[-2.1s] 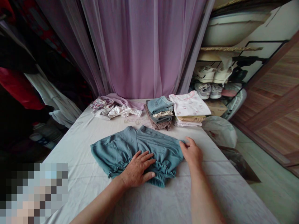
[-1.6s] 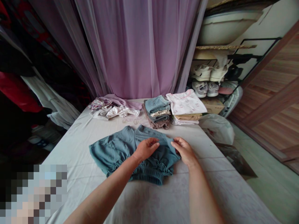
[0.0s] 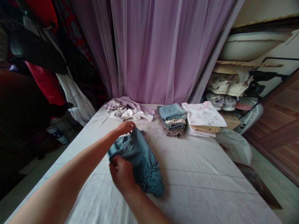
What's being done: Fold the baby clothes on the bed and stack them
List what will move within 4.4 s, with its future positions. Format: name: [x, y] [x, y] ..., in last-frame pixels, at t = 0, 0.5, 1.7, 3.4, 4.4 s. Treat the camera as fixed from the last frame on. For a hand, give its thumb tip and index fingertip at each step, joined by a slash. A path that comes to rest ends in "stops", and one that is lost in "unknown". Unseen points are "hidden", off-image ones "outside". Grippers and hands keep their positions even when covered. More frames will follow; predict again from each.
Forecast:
teal baby shorts: [138, 159] [133, 163] [133, 159] [144, 112] [151, 165]
left hand: [133, 129]/[136, 128] [122, 142]/[121, 143] [108, 146]/[109, 145] [113, 126]/[116, 123] [143, 169]/[142, 155]
right hand: [111, 165]/[110, 163] [137, 135]/[134, 135] [145, 134]/[144, 132] [180, 128]/[176, 124] [188, 190]/[176, 179]

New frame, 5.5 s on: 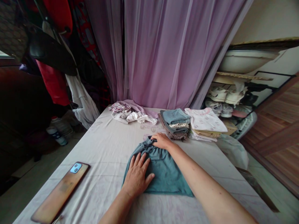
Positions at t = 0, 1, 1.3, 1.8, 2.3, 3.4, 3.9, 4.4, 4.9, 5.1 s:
teal baby shorts: [158, 169] [153, 167] [153, 167] [154, 164] [155, 165] [156, 167] stops
left hand: [154, 175]/[151, 159] [153, 178]/[152, 161] [153, 177]/[151, 158] [146, 163]/[145, 153] [127, 173]/[130, 164] [107, 184]/[108, 181] [129, 188]/[132, 180] [132, 181]/[127, 180] [128, 178]/[126, 179] [126, 177]/[125, 180]
right hand: [154, 143]/[150, 141] [145, 137]/[147, 135] [158, 143]/[154, 140] [168, 171]/[164, 163] [187, 180]/[187, 182] [195, 181]/[191, 176] [192, 182]/[190, 175] [192, 182]/[190, 175] [193, 182]/[189, 175] [193, 185]/[188, 177]

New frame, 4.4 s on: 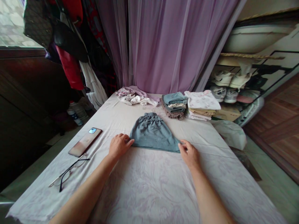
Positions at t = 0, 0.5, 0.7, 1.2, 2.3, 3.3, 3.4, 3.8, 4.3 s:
teal baby shorts: [152, 133] [153, 133] [152, 133] [152, 133] [153, 132] [152, 130] [151, 131] [148, 126] [148, 127]
left hand: [133, 140]/[129, 141] [129, 138]/[128, 140] [128, 137]/[127, 140] [128, 137]/[127, 139] [134, 141]/[134, 141] [153, 147]/[154, 140] [159, 148]/[159, 142] [146, 127]/[149, 132] [149, 136]/[149, 133]
right hand: [180, 144]/[180, 141] [180, 144]/[179, 141] [180, 145]/[178, 142] [179, 147]/[175, 147] [182, 148]/[178, 144] [177, 143]/[177, 143] [175, 142]/[176, 139] [148, 139]/[148, 134] [154, 134]/[153, 135]

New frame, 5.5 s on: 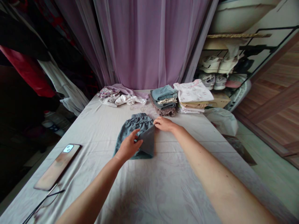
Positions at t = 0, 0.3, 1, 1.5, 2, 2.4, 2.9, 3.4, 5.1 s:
teal baby shorts: [138, 135] [139, 137] [138, 134] [137, 133] [136, 138] [139, 139] [142, 144] [140, 132] hidden
left hand: [141, 141]/[140, 130] [136, 133]/[135, 126] [146, 144]/[142, 131] [139, 143]/[141, 134] [111, 160]/[123, 149] [128, 165]/[132, 148] [126, 155]/[127, 159] [131, 123]/[127, 121] [100, 127]/[107, 122]
right hand: [155, 125]/[152, 126] [154, 125]/[153, 127] [146, 139]/[142, 131] [154, 136]/[153, 127] [148, 151]/[140, 147] [159, 149]/[151, 145] [159, 150]/[156, 148] [151, 124]/[153, 125] unknown

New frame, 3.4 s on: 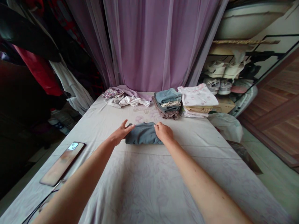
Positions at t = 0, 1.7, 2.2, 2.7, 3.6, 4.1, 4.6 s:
teal baby shorts: [144, 134] hidden hidden [165, 95] stops
white baby garment: [133, 102] [133, 102] [133, 102] [133, 102] [133, 102] [133, 102] [132, 110]
left hand: [135, 124]/[131, 122] [105, 127]/[112, 122] [107, 127]/[112, 121] [109, 127]/[113, 120] [110, 127]/[113, 121] stops

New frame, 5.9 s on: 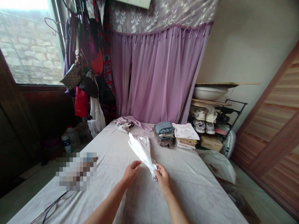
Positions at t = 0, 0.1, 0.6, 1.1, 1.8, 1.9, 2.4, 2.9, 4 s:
white baby garment: [142, 151] [142, 153] [144, 155] [148, 158] [150, 160] [153, 161] [142, 167] [142, 166] [145, 138]
left hand: [140, 167]/[142, 164] [140, 172]/[142, 168] [140, 167]/[142, 162] [136, 157]/[140, 150] [133, 147]/[135, 147] [133, 142]/[133, 143] [135, 144]/[135, 145] [134, 174]/[136, 169] [119, 111]/[119, 113]
right hand: [154, 169]/[155, 166] [155, 171]/[156, 169] [156, 176]/[155, 176] [167, 173]/[164, 173] [170, 167]/[168, 166] [172, 164]/[170, 164] [173, 164]/[175, 162] [169, 165]/[174, 161] [181, 128]/[180, 127]

